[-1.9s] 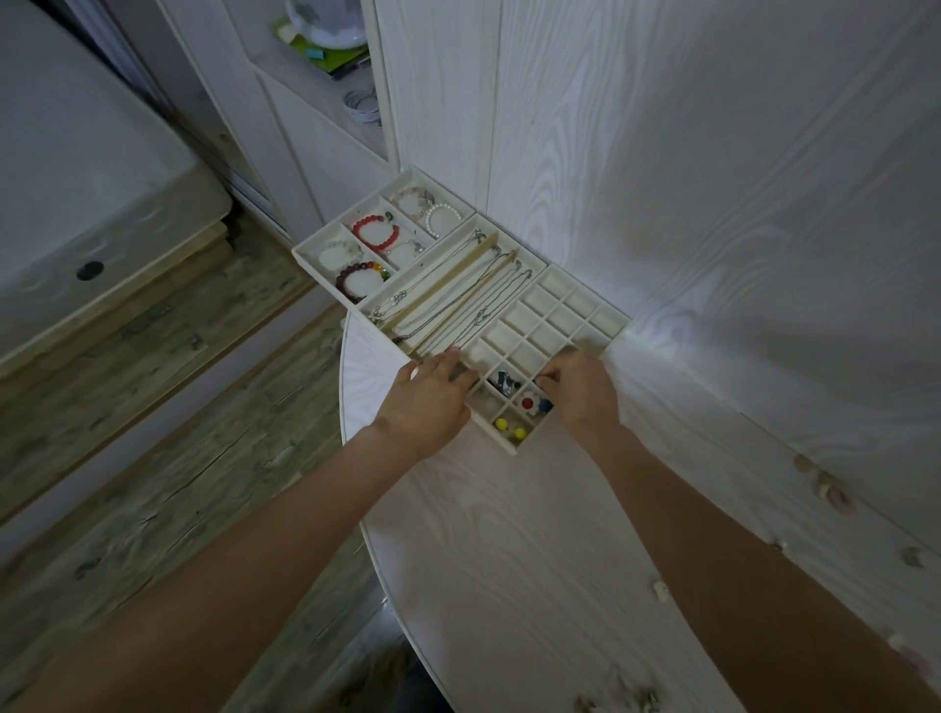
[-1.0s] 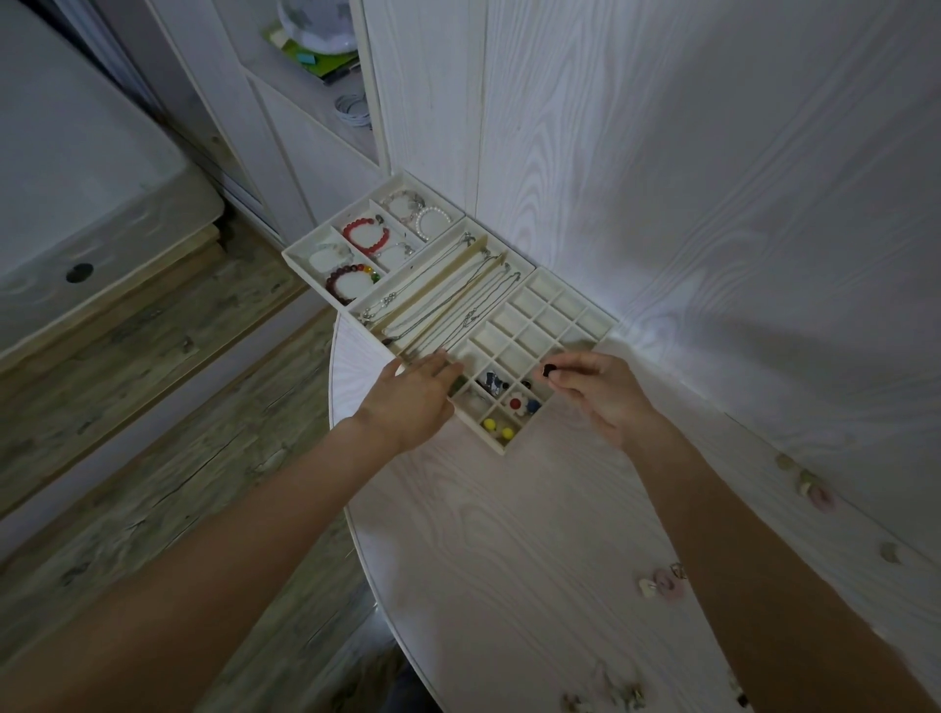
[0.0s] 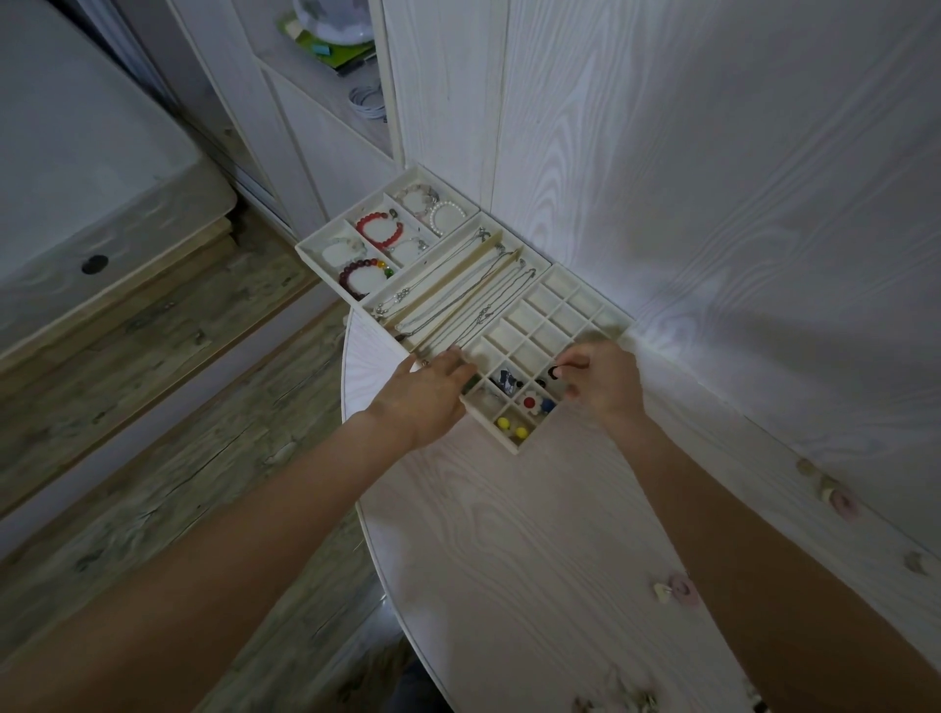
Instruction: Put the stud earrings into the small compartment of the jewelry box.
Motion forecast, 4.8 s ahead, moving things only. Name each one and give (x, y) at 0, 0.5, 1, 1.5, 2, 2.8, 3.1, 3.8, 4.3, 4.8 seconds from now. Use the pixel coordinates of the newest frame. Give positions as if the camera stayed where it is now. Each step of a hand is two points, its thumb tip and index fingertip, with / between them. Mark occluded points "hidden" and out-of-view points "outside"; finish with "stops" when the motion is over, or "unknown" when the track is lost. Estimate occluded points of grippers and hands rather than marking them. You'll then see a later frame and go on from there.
pink and white earring: (675, 588) (675, 588) (675, 588) (675, 588) (675, 588) (675, 588) (675, 588) (675, 588) (727, 595) (785, 603)
left hand: (458, 394)/(474, 351) (457, 392)/(474, 352) (457, 394)/(474, 353) (457, 394)/(473, 351) (459, 396)/(475, 354) (468, 391)/(477, 361) (595, 428)/(599, 400) (676, 601)/(661, 564) (730, 603)/(733, 600) (808, 577)/(768, 587)
right hand: (560, 366)/(553, 363) (564, 368)/(555, 360) (556, 369)/(553, 367) (555, 366)/(559, 364) (558, 367)/(558, 363) (580, 369)/(574, 371) (681, 453)/(656, 436) (696, 607)/(688, 569) (733, 612)/(722, 600) (796, 607)/(794, 604)

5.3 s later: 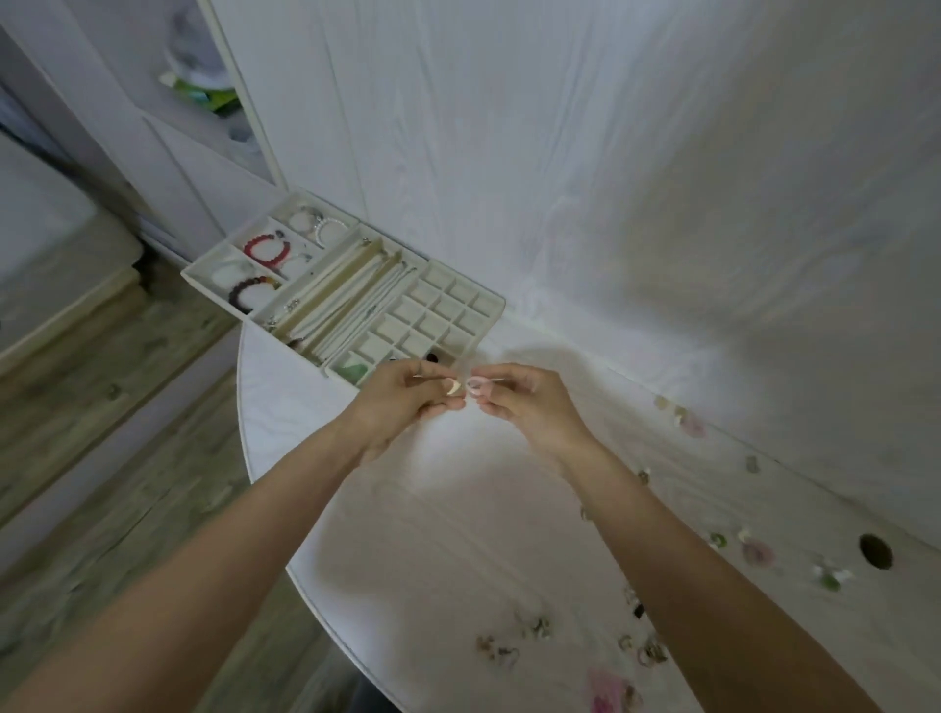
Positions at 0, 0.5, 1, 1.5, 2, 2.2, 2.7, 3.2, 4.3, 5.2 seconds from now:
pink and white earring: (472, 387) (413, 339) (410, 343) stops
left hand: (450, 383)/(457, 383) (399, 332)/(398, 329) (404, 339)/(398, 332) (398, 337)/(399, 332) (398, 334)/(400, 323) (400, 332)/(401, 322) (388, 337)/(394, 335) (404, 329)/(403, 318) (395, 350)/(393, 343) (393, 345)/(397, 337)
right hand: (475, 388)/(471, 379) (406, 330)/(422, 343) (414, 336)/(420, 334) (426, 337)/(425, 333) (423, 346)/(415, 337) (421, 345)/(414, 336) (427, 344)/(421, 336) (425, 339)/(419, 336) (418, 349)/(407, 336) (427, 344)/(420, 338)

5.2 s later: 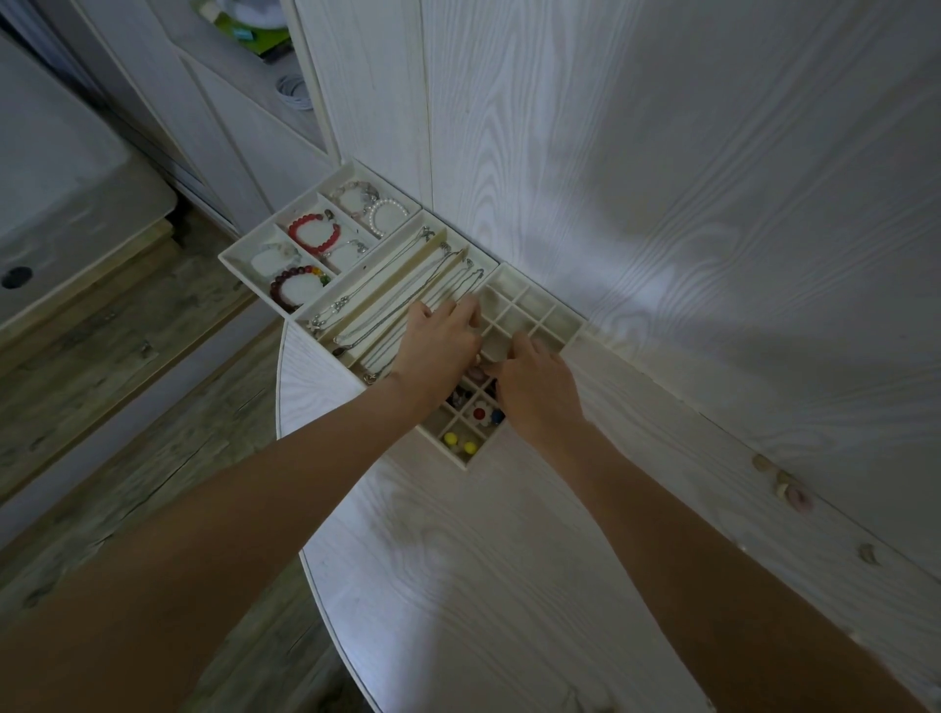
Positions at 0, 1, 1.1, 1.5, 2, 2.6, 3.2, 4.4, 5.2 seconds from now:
pink and white earring: (794, 495) (794, 495) (794, 495) (794, 495) (802, 505) (812, 516) (707, 492) (487, 369) (473, 368)
left hand: (458, 367)/(463, 360) (468, 355)/(475, 343) (471, 356)/(476, 342) (544, 385)/(551, 368) (755, 505)/(781, 474) (804, 511)/(797, 497) (684, 490)/(701, 491) (478, 370)/(471, 367) (463, 373)/(467, 359)
right hand: (498, 373)/(488, 362) (500, 373)/(485, 356) (502, 373)/(483, 353) (605, 406)/(586, 378) (800, 530)/(803, 483) (803, 507)/(797, 501) (673, 488)/(679, 475) (492, 365)/(497, 363) (490, 354)/(490, 353)

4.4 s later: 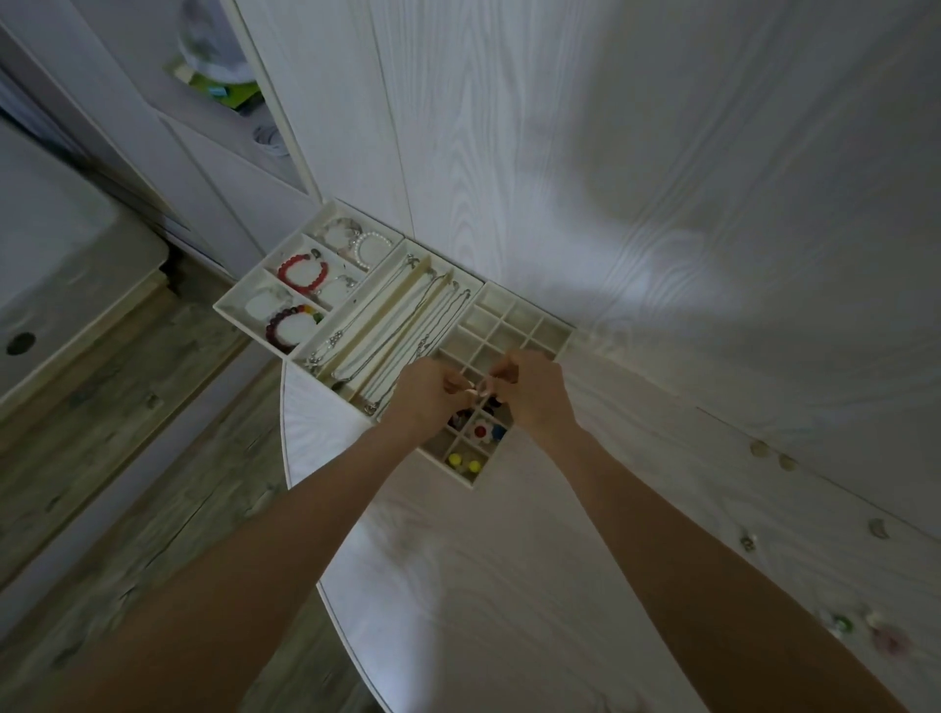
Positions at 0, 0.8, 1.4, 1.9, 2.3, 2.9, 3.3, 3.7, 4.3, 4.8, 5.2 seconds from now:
left hand: (474, 390)/(467, 387) (459, 394)/(462, 380) (458, 374)/(465, 371) (469, 366)/(469, 364) (466, 364)/(471, 368) (467, 367)/(470, 365) (467, 366)/(469, 362) (470, 385)/(465, 363) (463, 380)/(469, 369) stops
right hand: (486, 383)/(492, 380) (484, 372)/(484, 371) (480, 389)/(472, 386) (476, 379)/(476, 375) (471, 375)/(480, 365) (474, 377)/(470, 375) (469, 374)/(475, 377) (482, 373)/(474, 382) (483, 388)/(472, 378) (487, 388)/(477, 382) (496, 384)/(479, 377)

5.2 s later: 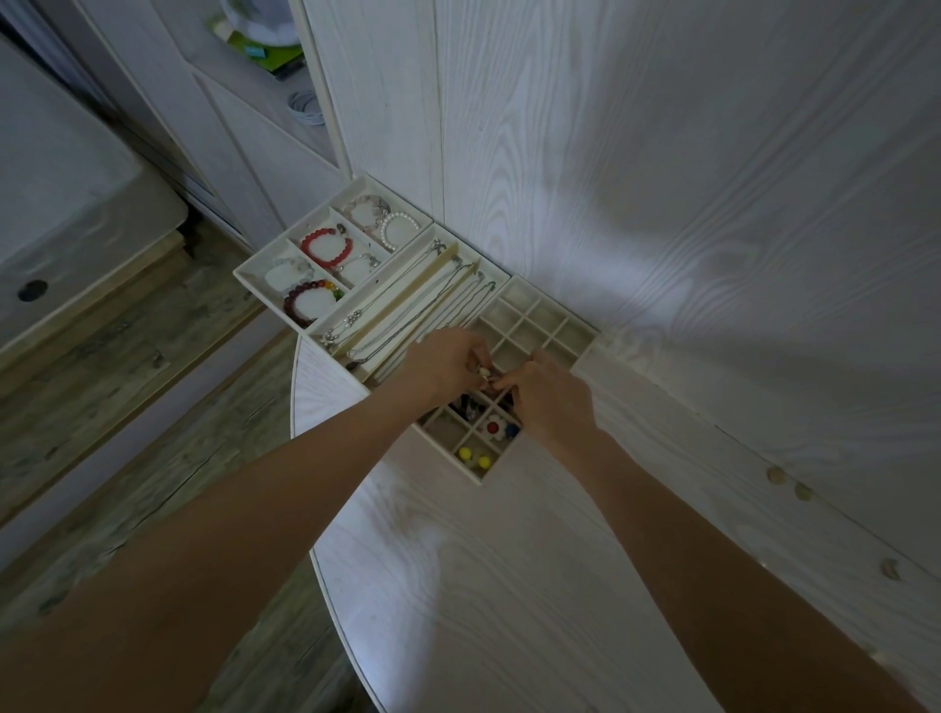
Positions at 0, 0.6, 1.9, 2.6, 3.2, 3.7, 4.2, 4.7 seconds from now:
left hand: (485, 378)/(487, 366) (480, 375)/(476, 365) (464, 366)/(459, 372) (465, 368)/(456, 369) (464, 370)/(455, 371) (480, 364)/(464, 366) (495, 358)/(491, 359) (733, 473)/(752, 456)
right hand: (515, 381)/(497, 372) (511, 382)/(494, 374) (492, 339)/(492, 351) (491, 349)/(489, 355) (512, 363)/(505, 369) (514, 358)/(510, 368) (544, 371)/(539, 376) (786, 494)/(788, 457)

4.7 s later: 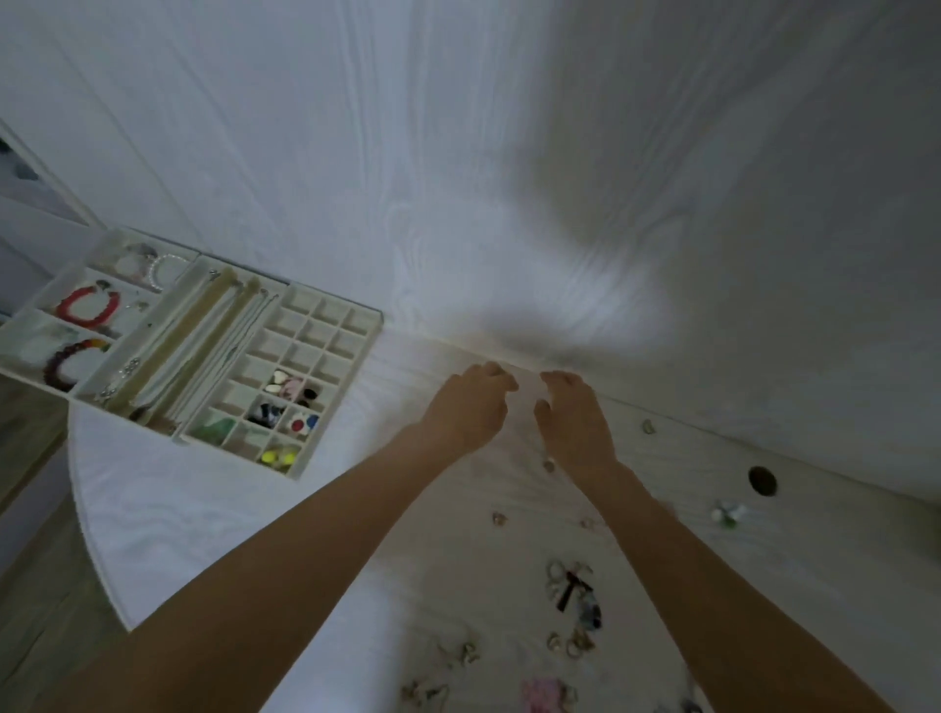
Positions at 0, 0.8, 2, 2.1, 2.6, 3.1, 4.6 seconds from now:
round gold and dark stud earring: hidden hidden (466, 392) (441, 389) (223, 391) (178, 395) (175, 391)
round gold and dark stud earring: hidden hidden (502, 424) (478, 430) (326, 420) (293, 397) (307, 393)
left hand: (498, 391)/(516, 373) (499, 441)/(518, 424) (450, 386)/(468, 388) (424, 383)/(442, 386) (217, 393)/(235, 394) (176, 392)/(191, 391) (175, 390)/(189, 389)
right hand: (543, 395)/(544, 366) (578, 402)/(568, 390) (500, 426)/(490, 420) (484, 430)/(467, 418) (334, 419)/(332, 409) (306, 394)/(299, 392) (317, 390)/(319, 399)

